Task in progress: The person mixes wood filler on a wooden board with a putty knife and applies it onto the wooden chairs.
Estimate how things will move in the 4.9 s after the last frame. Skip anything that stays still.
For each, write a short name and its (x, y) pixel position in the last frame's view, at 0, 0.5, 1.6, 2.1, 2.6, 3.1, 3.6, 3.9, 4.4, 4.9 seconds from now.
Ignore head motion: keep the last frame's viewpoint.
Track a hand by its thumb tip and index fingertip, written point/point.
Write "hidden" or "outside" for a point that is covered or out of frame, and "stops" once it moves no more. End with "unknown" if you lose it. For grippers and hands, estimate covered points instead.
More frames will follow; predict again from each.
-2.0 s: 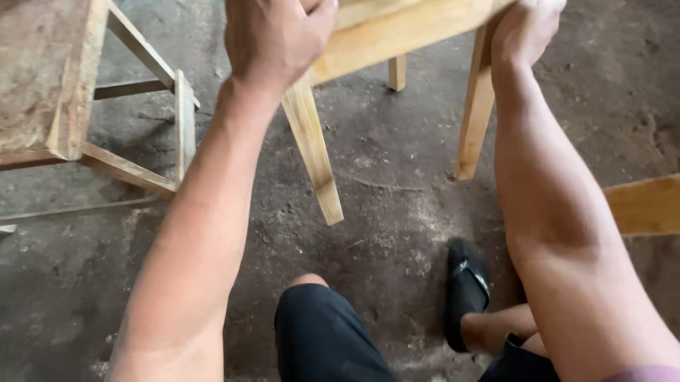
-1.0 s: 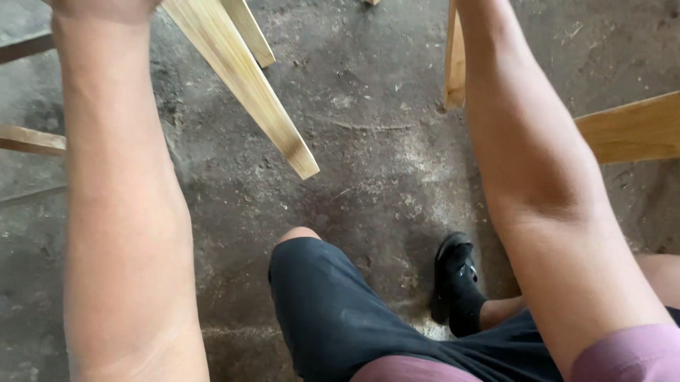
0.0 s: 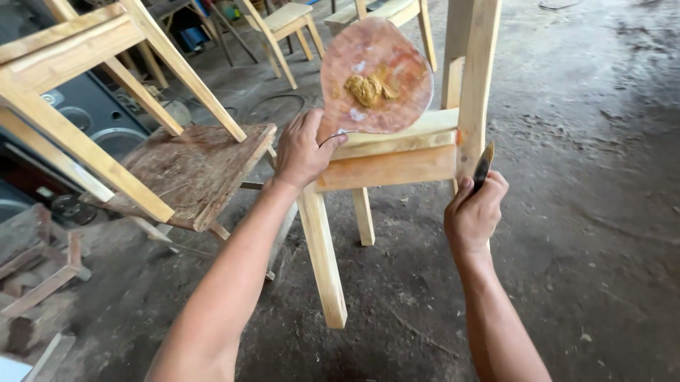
light wooden chair: (391, 159) (374, 173) stops
round wooden paddle board with filler: (375, 79) (403, 120) (394, 128) (397, 133) (393, 131) (391, 126) (389, 124) (389, 123) (385, 121) (385, 118)
putty knife with black handle: (482, 169) (485, 189) (407, 156) (400, 167) (454, 191) (458, 162) (466, 166) (463, 158) (464, 168) (430, 182)
left hand: (345, 140)/(324, 116) (354, 159)/(344, 123) (357, 161)/(349, 128) (357, 165)/(350, 135) (353, 141)/(342, 122) (351, 139)/(341, 116) (352, 138)/(336, 131) (355, 140)/(339, 131) (353, 141)/(337, 136) (351, 143)/(337, 134)
right hand: (468, 179)/(479, 176) (469, 195)/(478, 194) (426, 177)/(412, 159) (415, 174)/(406, 165) (481, 213)/(464, 199) (460, 170)/(445, 159) (469, 173)/(456, 164) (466, 165)/(450, 159) (468, 171)/(448, 163) (431, 204)/(434, 184)

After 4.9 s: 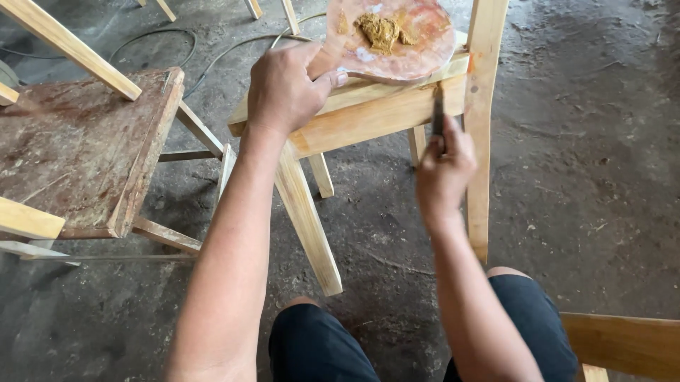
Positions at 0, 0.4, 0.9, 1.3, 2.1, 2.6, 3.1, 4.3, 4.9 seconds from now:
putty knife with black handle: (438, 115) (434, 113) (477, 100) (444, 65) (454, 108) (428, 117) (441, 113) (438, 110) (424, 112)
left hand: (345, 77)/(321, 65) (347, 71)/(322, 63) (353, 85)/(331, 57) (352, 95)/(331, 54) (348, 78)/(333, 53) (348, 78)/(327, 65) (349, 78)/(331, 63) (353, 80)/(337, 60) (353, 84)/(337, 66)
right hand: (440, 140)/(444, 116) (431, 138)/(437, 116) (501, 117)/(490, 101) (476, 77)/(457, 65) (449, 132)/(455, 109) (421, 134)/(431, 112) (423, 126)/(434, 105) (436, 137)/(443, 107) (424, 112)/(436, 94)

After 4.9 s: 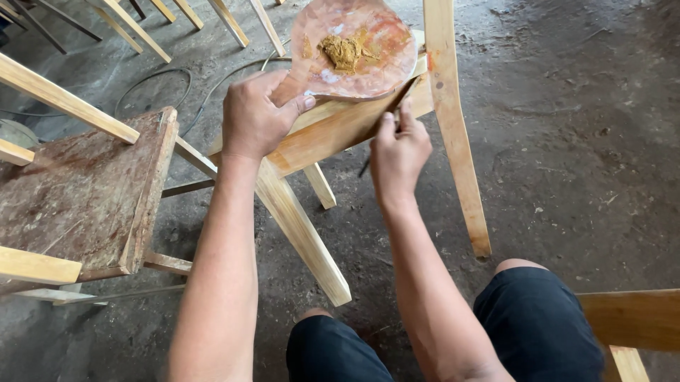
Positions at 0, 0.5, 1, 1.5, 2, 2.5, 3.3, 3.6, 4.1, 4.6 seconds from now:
round wooden paddle board with filler: (354, 49) (353, 53) (343, 44) (347, 46) (351, 47) (352, 48) (356, 56) (364, 70) stops
putty knife with black handle: (393, 115) (411, 113) (397, 123) (408, 130) (414, 116) (425, 110) (432, 116) (418, 109) (424, 147) (428, 134)
left hand: (315, 100)/(298, 86) (314, 102)/(298, 86) (305, 92)/(286, 75) (310, 97)/(289, 85) (312, 97)/(296, 82) (313, 101)/(296, 79) (314, 111)/(294, 88) (316, 116)/(303, 87) (318, 118)/(303, 91) (322, 121)/(306, 91)
right hand: (392, 115)/(402, 95) (396, 123)/(403, 103) (382, 142)/(384, 125) (395, 145)/(394, 123) (408, 132)/(404, 119) (414, 134)/(413, 111) (441, 134)/(437, 117) (423, 119)/(416, 131) (430, 153)/(427, 150) (433, 160)/(432, 129)

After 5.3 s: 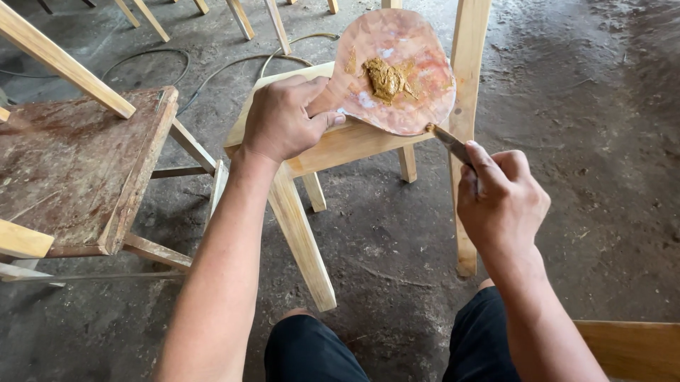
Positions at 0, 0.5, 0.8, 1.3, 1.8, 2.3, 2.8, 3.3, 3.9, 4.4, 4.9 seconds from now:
round wooden paddle board with filler: (394, 73) (393, 73) (393, 78) (390, 66) (389, 66) (388, 60) (383, 59) (385, 61) (383, 62) (386, 64) (386, 68)
putty knife with black handle: (454, 146) (447, 98) (456, 111) (437, 130) (382, 136) (390, 130) (419, 129) (427, 123) (412, 147) (412, 135) (437, 129)
left hand: (345, 121)/(329, 83) (345, 121)/(327, 82) (344, 119)/(330, 97) (338, 102)/(323, 96) (339, 100)/(330, 87) (336, 96)/(332, 83) (331, 95)/(325, 81) (334, 96)/(326, 85) stops
right hand: (469, 166)/(470, 146) (474, 113)/(465, 104) (470, 124)/(463, 109) (431, 148)/(440, 128) (384, 128)/(395, 116) (393, 125)/(403, 117) (405, 127)/(409, 117) (415, 118)/(428, 102) (411, 157)/(415, 132) (425, 149)/(431, 125) (434, 147)/(440, 126)

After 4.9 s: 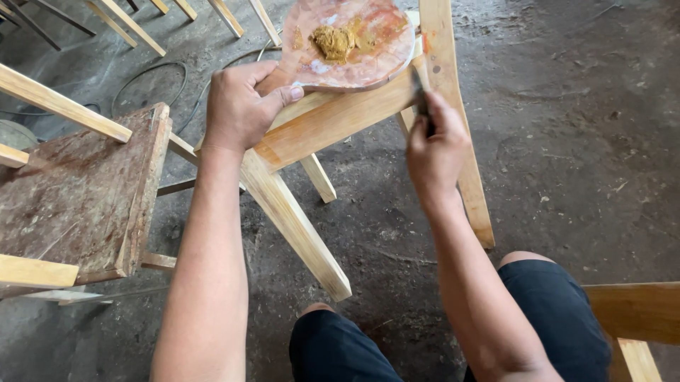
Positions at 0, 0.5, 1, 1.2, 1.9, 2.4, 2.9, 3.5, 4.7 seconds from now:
putty knife with black handle: (421, 98) (440, 62) (453, 56) (444, 61) (458, 53) (459, 51) (456, 46) (449, 57) (374, 75)
left hand: (300, 88)/(288, 80) (303, 96)/(289, 82) (302, 98)/(289, 85) (304, 97)/(289, 85) (304, 98)/(288, 83) (304, 99)/(286, 91) (304, 99)/(287, 87) (301, 95)/(284, 82) (302, 90)/(276, 54)
right hand: (422, 118)/(423, 94) (451, 85)/(450, 65) (464, 76)/(455, 57) (446, 81)/(446, 62) (484, 68)/(460, 57) (485, 65)/(461, 55) (487, 53)/(464, 56) (484, 74)/(461, 61) (414, 88)/(391, 80)

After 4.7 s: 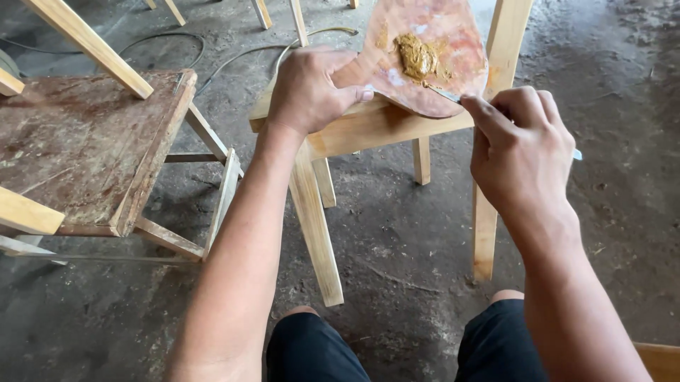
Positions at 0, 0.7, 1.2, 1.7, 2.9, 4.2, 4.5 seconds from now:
round wooden paddle board with filler: (425, 54) (419, 61) (417, 66) (418, 59) (413, 40) stops
putty knife with black handle: (452, 97) (437, 129) (446, 101) (461, 107) (469, 123) (449, 128) (461, 126)
left hand: (371, 94)/(357, 54) (365, 65)/(347, 51) (364, 63)/(347, 61) (368, 73)/(351, 50) (366, 75)/(347, 65) (370, 78)/(352, 68) (364, 78)/(344, 75)
right hand: (486, 118)/(469, 105) (465, 143)/(449, 133) (455, 104)/(431, 98) (469, 112)/(445, 103) (469, 144)/(470, 117) (451, 151)/(450, 125) (466, 135)/(446, 119)

